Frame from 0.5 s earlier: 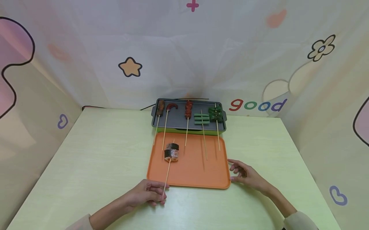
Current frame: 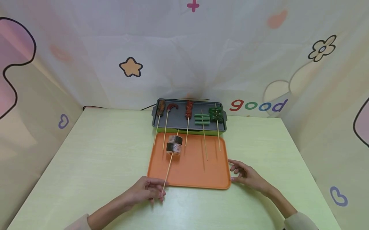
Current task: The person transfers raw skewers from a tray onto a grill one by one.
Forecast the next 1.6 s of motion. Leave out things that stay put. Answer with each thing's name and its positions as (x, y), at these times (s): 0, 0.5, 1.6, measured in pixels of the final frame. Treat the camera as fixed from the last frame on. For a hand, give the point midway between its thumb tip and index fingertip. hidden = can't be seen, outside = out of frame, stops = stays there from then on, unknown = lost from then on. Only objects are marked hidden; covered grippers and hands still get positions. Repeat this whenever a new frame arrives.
seaweed-wrapped fish piece skewer: (174, 146) (175, 128) (179, 120)
left hand: (169, 184) (174, 164) (181, 149)

